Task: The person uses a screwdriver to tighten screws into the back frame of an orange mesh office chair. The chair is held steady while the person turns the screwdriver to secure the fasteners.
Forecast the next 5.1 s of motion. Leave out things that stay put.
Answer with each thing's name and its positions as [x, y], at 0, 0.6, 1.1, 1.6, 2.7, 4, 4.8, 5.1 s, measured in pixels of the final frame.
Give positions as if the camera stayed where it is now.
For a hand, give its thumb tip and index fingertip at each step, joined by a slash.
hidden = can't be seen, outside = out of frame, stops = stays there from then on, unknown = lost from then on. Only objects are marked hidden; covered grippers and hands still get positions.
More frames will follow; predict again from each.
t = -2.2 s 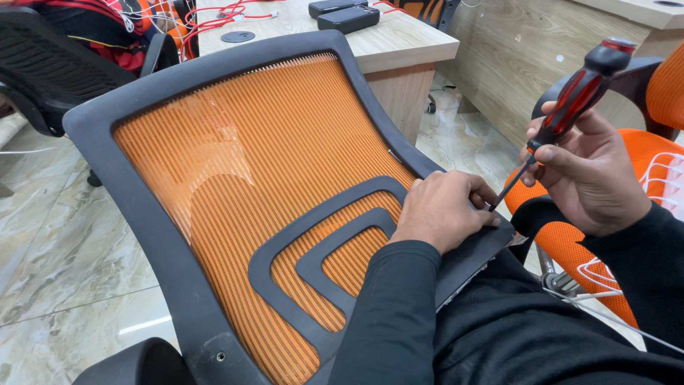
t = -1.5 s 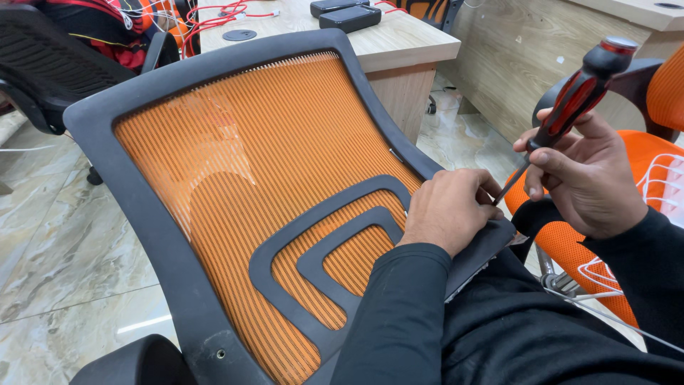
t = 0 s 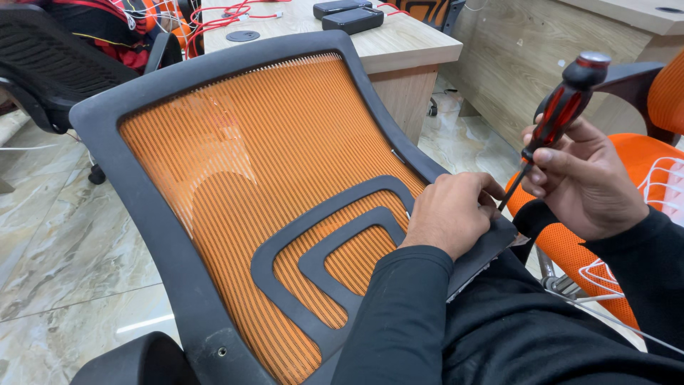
red and black screwdriver: [548, 130] [559, 124] [558, 124] [519, 145] [496, 187] [494, 195] stops
left hand: [486, 208]/[500, 195] [493, 219]/[498, 194] [489, 216]/[503, 194] [499, 223]/[499, 203] [494, 218]/[494, 210] [491, 220]/[502, 215] stops
right hand: [540, 160]/[545, 132] [556, 142]/[556, 118] [558, 138]/[557, 128] [528, 145]/[514, 139] [497, 182]/[472, 175] [489, 181]/[470, 187] stops

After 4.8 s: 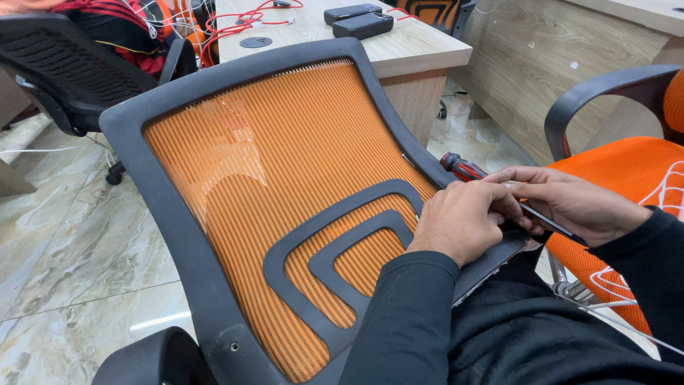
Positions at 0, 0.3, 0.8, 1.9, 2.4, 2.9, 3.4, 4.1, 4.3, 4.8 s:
red and black screwdriver: [504, 195] [504, 194] [523, 153] [532, 141] [544, 134] [552, 132] [555, 129] [555, 132] [571, 125] [580, 127]
orange mesh chair backrest: [298, 202] [299, 202] [297, 201] [297, 204] [298, 204] [297, 202] [295, 199] [290, 200] [276, 191] [278, 188]
left hand: [502, 221]/[516, 215] [506, 222]/[512, 213] [496, 224]/[514, 209] [499, 222]/[511, 216] [497, 221]/[509, 215] [498, 219]/[505, 210] [519, 232]/[507, 216] [540, 231]/[498, 218] [524, 207]/[486, 197] [518, 204]/[479, 195]
right hand: [503, 182]/[483, 189] [504, 183]/[484, 188] [538, 148]/[522, 119] [543, 150]/[538, 110] [553, 146]/[549, 105] [556, 146]/[560, 120] [561, 143]/[564, 107] [561, 147]/[561, 112] [568, 145]/[572, 119] [569, 144]/[575, 110]

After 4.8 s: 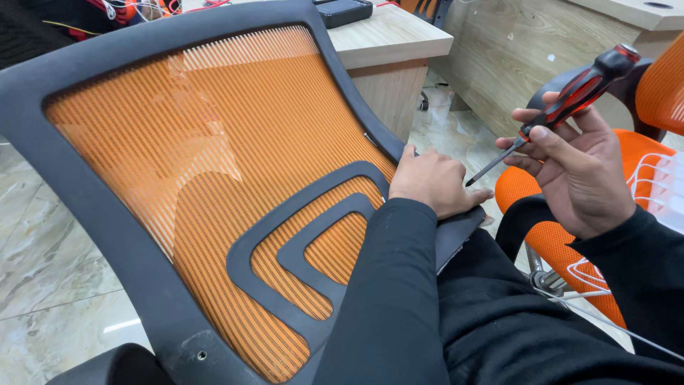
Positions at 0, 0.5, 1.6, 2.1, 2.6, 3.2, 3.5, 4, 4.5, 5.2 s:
red and black screwdriver: [550, 118] [546, 117] [543, 119] [543, 125] [545, 121] [521, 136] [506, 147] [489, 188] [489, 190] [490, 182]
orange mesh chair backrest: [244, 184] [247, 192] stops
left hand: [490, 196]/[453, 187] [475, 213]/[454, 194] [470, 207]/[463, 199] [471, 211]/[462, 195] [474, 216]/[459, 197] [467, 212]/[464, 201] [468, 207]/[468, 198] [477, 223]/[462, 206] [468, 212]/[464, 197] [468, 208]/[467, 202]
right hand: [540, 135]/[546, 100] [539, 135]/[541, 99] [524, 144]/[529, 107] [523, 145]/[535, 90] [530, 128]/[549, 98] [516, 138]/[551, 79] [506, 150]/[523, 91] [484, 174]/[463, 148] [480, 173]/[459, 149] [481, 170]/[466, 140]

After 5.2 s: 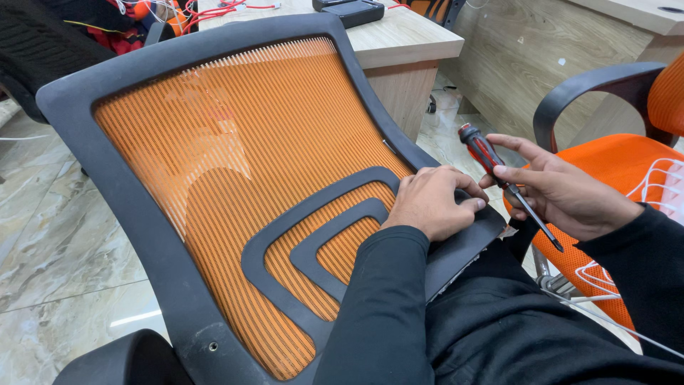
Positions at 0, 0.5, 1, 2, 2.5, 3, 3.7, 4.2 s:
red and black screwdriver: [506, 182] [509, 175] [509, 174] [508, 175] [507, 176] [506, 176] [512, 166] [511, 166]
left hand: [483, 206]/[482, 200] [483, 207]/[487, 192] [494, 180]/[479, 179] [433, 206]/[426, 205] [387, 197]/[393, 194] [417, 225]/[404, 215] [422, 224]/[413, 216] [415, 219]/[407, 217]
right hand: [497, 170]/[482, 140] [508, 162]/[493, 137] [509, 161]/[495, 133] [505, 163]/[492, 137] [503, 163]/[490, 136] [503, 162]/[491, 136] [510, 153]/[501, 123] [511, 152]/[502, 122]

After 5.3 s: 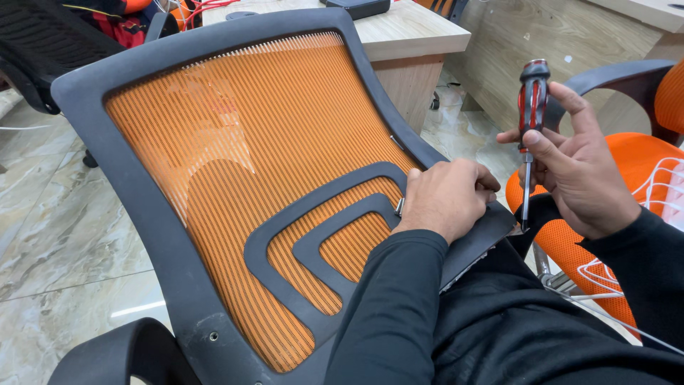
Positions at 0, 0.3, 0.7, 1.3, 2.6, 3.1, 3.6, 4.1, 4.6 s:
red and black screwdriver: [530, 139] [535, 129] [545, 121] [557, 117] [553, 117] stops
small metal screw: [479, 212] [495, 211] [489, 207] [489, 199] [490, 199] [490, 201] stops
left hand: [490, 198]/[494, 190] [488, 203]/[497, 192] [488, 205]/[492, 195] [492, 207]/[492, 191] [492, 207]/[495, 185] [492, 208]/[496, 187] [485, 207]/[498, 186] [481, 211]/[499, 184] [477, 216]/[501, 184]
right hand: [530, 137]/[547, 88] [531, 141]/[573, 75] [533, 138]/[598, 73] [545, 130]/[626, 66] [546, 132]/[571, 84] [546, 141]/[575, 88] [546, 142]/[568, 97] [550, 143]/[565, 88] [543, 150]/[573, 90]

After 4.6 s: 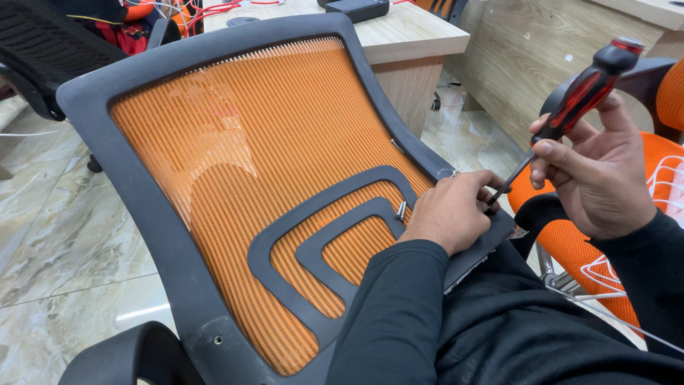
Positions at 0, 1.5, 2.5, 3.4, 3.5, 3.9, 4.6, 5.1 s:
red and black screwdriver: [556, 125] [562, 128] [559, 127] [571, 123] [570, 122] [577, 123] stops
left hand: [479, 218]/[503, 187] [488, 207]/[497, 186] [485, 205]/[496, 183] [488, 196]/[497, 190] [492, 199]/[496, 190] [491, 200]/[494, 191] [487, 209]/[489, 185] [490, 207]/[492, 183]
right hand: [544, 153]/[574, 93] [558, 140]/[579, 100] [561, 146]/[572, 94] [564, 132]/[588, 94] [565, 130]/[589, 94] [580, 119]/[603, 95] [583, 117]/[598, 98] [578, 120]/[595, 90]

